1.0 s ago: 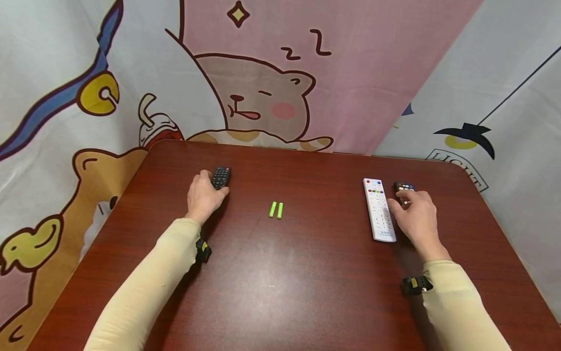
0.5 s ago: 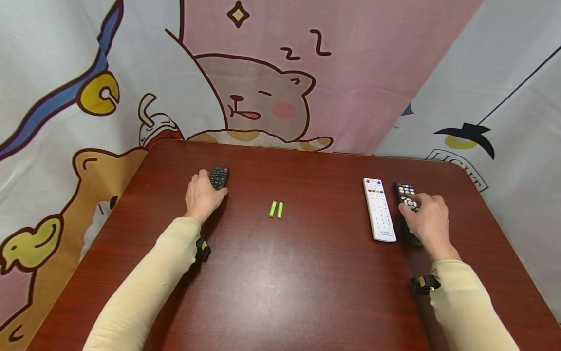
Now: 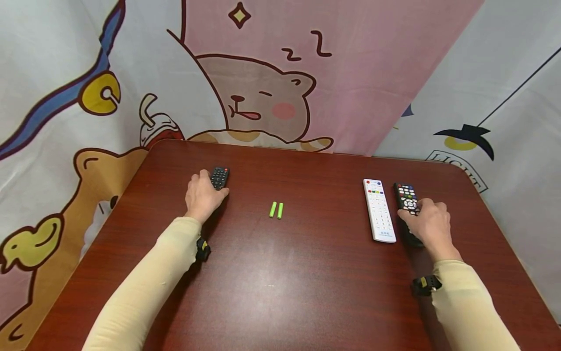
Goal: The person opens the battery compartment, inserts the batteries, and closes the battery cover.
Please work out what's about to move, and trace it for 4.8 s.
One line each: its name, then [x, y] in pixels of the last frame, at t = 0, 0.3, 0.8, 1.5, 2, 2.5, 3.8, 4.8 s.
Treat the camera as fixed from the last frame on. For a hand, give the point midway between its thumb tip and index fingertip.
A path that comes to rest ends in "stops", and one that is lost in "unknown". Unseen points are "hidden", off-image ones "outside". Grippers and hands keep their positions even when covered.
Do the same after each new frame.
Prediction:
long black remote control: [409, 213] [409, 212] [409, 212] [400, 204] [387, 198] [373, 195] [336, 191] [317, 191]
left hand: [222, 182] [223, 179] [229, 177] [237, 177] [245, 174] [254, 173] [279, 180] [301, 187]
right hand: [419, 209] [420, 211] [421, 212] [411, 202] [396, 197] [383, 193] [344, 190] [327, 191]

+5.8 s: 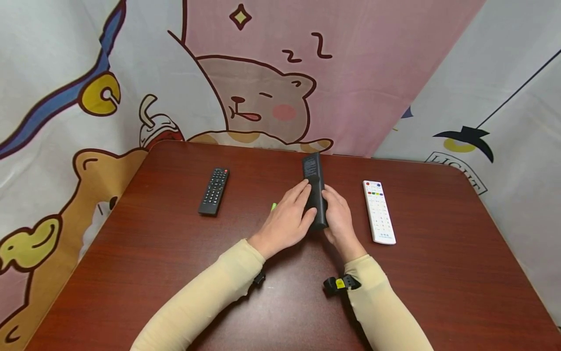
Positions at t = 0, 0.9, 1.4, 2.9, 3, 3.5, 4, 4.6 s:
black battery cover: [316, 206] [318, 206] [318, 212] [310, 204] [309, 204] [303, 202] [295, 198] [277, 195]
left hand: [319, 196] [325, 202] [330, 210] [324, 203] [322, 202] [316, 200] [307, 196] [290, 193]

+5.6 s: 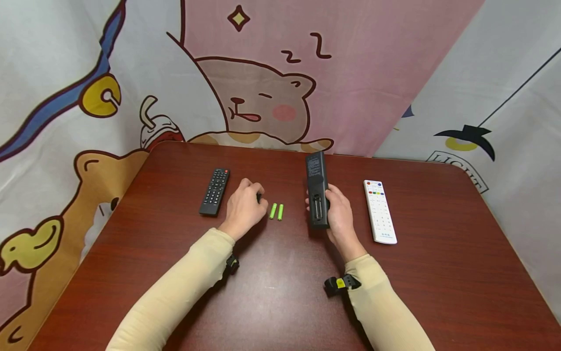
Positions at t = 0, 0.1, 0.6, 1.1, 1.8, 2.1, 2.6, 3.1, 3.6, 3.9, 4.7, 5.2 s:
green battery: [280, 212] [280, 212] [280, 212] [280, 212] [280, 212] [280, 212] [281, 209] [281, 208] [287, 203] [294, 201] [314, 209] [318, 214]
left hand: [268, 198] [267, 198] [264, 201] [263, 198] [290, 202] [292, 207] [291, 210] [292, 211] [297, 206] [304, 202] [323, 211] [328, 217]

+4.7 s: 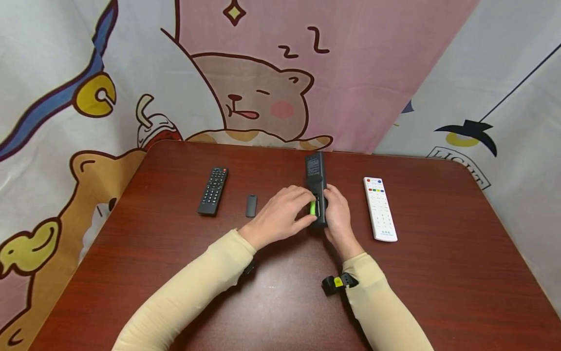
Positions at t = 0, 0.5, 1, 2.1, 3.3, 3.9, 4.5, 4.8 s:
left hand: [322, 210] [327, 216] [329, 214] [323, 208] [321, 208] [319, 208] [299, 202] [292, 203]

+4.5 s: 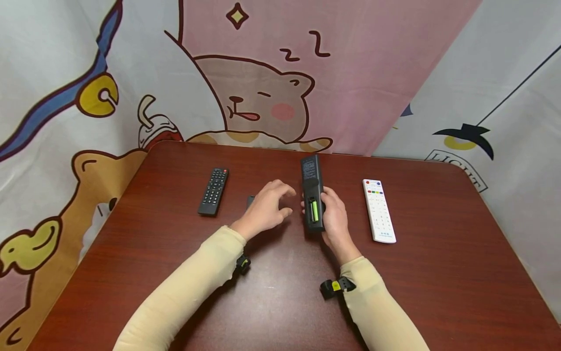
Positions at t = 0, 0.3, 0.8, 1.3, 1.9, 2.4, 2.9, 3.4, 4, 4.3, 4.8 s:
green battery: [273, 206] [273, 206] [273, 206] [273, 209] [273, 210] [273, 209] [277, 208] [279, 202] [285, 205] [288, 207] [296, 206]
left hand: [299, 203] [292, 204] [286, 207] [283, 211] [281, 211] [282, 212] [287, 212] [293, 207] [297, 200] [298, 199] [305, 197]

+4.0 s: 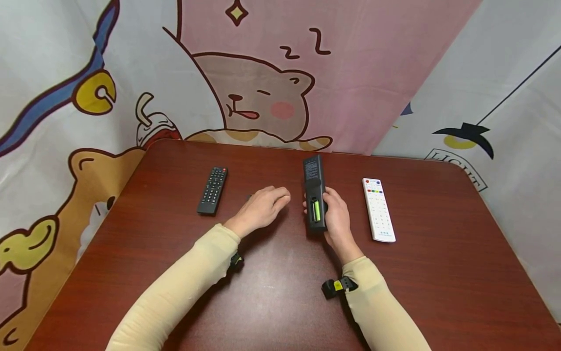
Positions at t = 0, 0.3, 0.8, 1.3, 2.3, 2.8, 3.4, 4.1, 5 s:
green battery: [285, 204] [288, 206] [296, 205] [302, 205] [312, 210] [313, 207] [317, 207] stops
left hand: [296, 199] [298, 199] [305, 196] [312, 195] [320, 198] [322, 200] [327, 208] [328, 213] [329, 212]

